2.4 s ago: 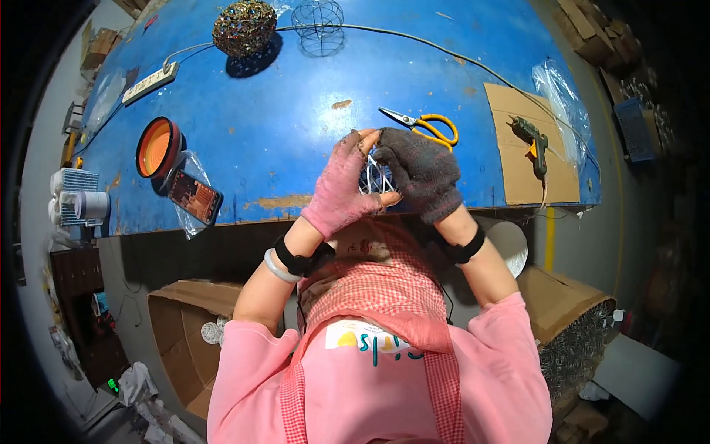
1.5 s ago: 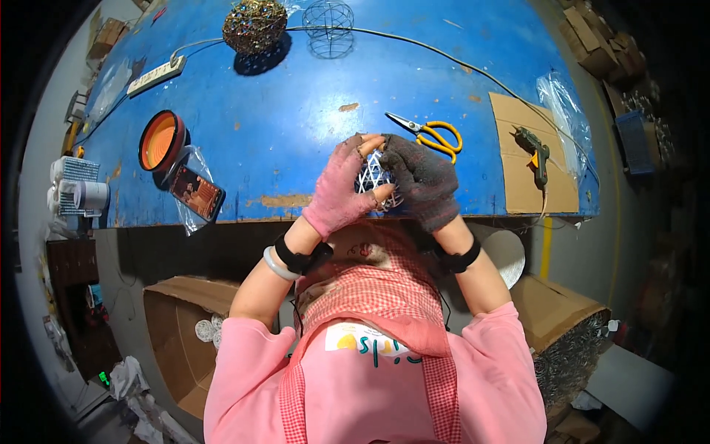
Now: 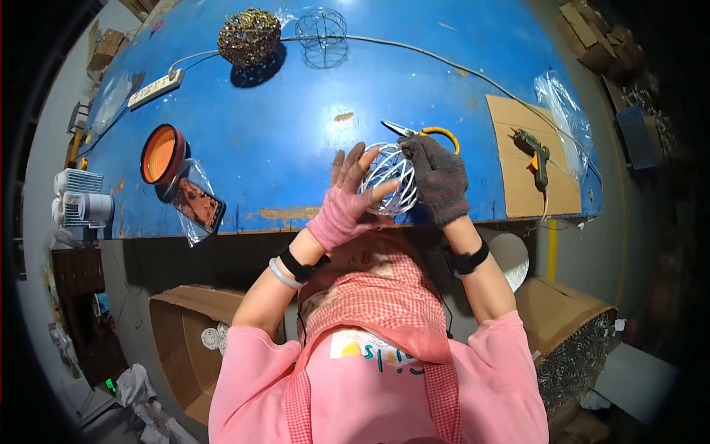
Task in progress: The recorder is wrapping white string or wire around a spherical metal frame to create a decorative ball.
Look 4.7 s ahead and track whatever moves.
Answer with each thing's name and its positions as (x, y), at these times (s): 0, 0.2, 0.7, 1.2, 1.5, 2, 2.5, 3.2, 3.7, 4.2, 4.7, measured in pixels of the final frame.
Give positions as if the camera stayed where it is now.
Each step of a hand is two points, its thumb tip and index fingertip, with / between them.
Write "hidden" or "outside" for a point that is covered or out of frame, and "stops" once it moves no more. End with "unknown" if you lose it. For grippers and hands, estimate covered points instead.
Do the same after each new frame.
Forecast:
white string-wrapped wire ball: (387, 179) (382, 182) (385, 192) (387, 181) (382, 187) (387, 192) (379, 187) (388, 188) (398, 184) (379, 177) (387, 195)
white string strand: hidden hidden (414, 168) (426, 186) (434, 198) (427, 214) hidden hidden hidden hidden hidden
left hand: (395, 221)/(395, 172) (395, 193)/(388, 147) (389, 210)/(398, 178) (392, 217)/(381, 148) (391, 199)/(393, 159) (396, 212)/(393, 164) (394, 209)/(377, 141) (387, 220)/(384, 152) (404, 218)/(397, 154) (395, 205)/(373, 133) (388, 235)/(390, 177)
right hand: (413, 150)/(406, 144) (411, 155)/(407, 150) (422, 167)/(415, 158) (410, 166)/(404, 147) (436, 205)/(434, 201) (390, 159)/(385, 152) (401, 176)/(396, 162) (406, 152)/(395, 148) (411, 136)/(405, 130) (396, 160)/(387, 149) (402, 157)/(394, 147)

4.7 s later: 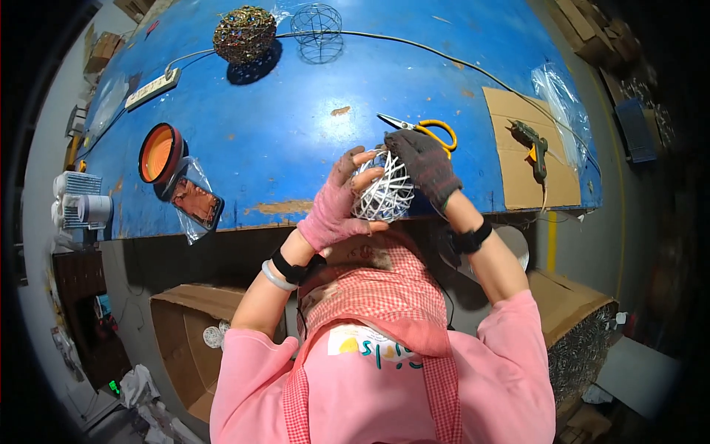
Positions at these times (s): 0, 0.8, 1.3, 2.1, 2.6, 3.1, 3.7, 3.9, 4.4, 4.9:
white string strand: hidden hidden hidden (426, 201) (428, 216) (434, 214) (440, 212) hidden hidden hidden
left hand: (384, 227)/(383, 169) (377, 193)/(371, 157) (393, 198)/(377, 135) (394, 213)/(382, 154) (393, 209)/(380, 146) (394, 215)/(364, 140) (398, 216)/(388, 153) (394, 216)/(379, 149) (404, 212)/(392, 152) (403, 212)/(396, 156)
right hand: (395, 148)/(388, 139) (398, 151)/(390, 141) (396, 145)/(391, 135) (379, 146)/(374, 138) (395, 138)/(386, 129) (402, 150)/(392, 142) (398, 153)/(391, 141) (400, 149)/(392, 140) (401, 139)/(396, 130) (409, 146)/(405, 136)

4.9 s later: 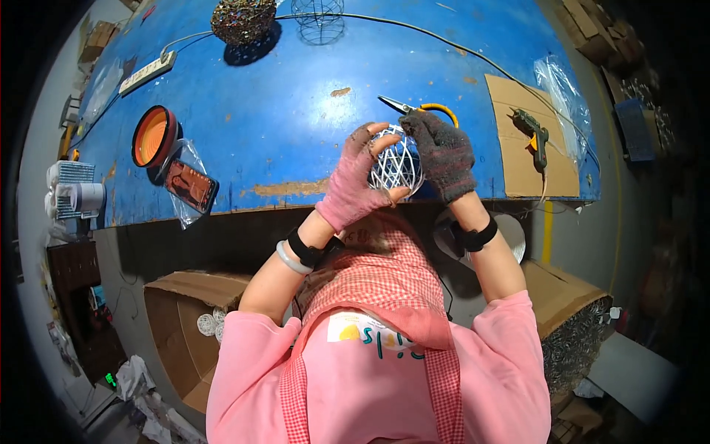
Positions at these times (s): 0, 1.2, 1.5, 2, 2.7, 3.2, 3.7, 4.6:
white string strand: hidden hidden hidden (435, 196) hidden hidden (436, 182) (423, 211)
left hand: (403, 195)/(396, 138) (394, 198)/(386, 142) (394, 194)/(382, 128) (393, 193)/(383, 153) (400, 199)/(395, 147) (399, 190)/(380, 124) (392, 182)/(386, 137) (404, 196)/(393, 146)
right hand: (410, 129)/(405, 119) (404, 127)/(396, 120) (410, 129)/(402, 122) (394, 142)/(386, 129) (400, 137)/(390, 126) (402, 132)/(395, 120) (438, 208)/(429, 208) (396, 146)/(390, 127)

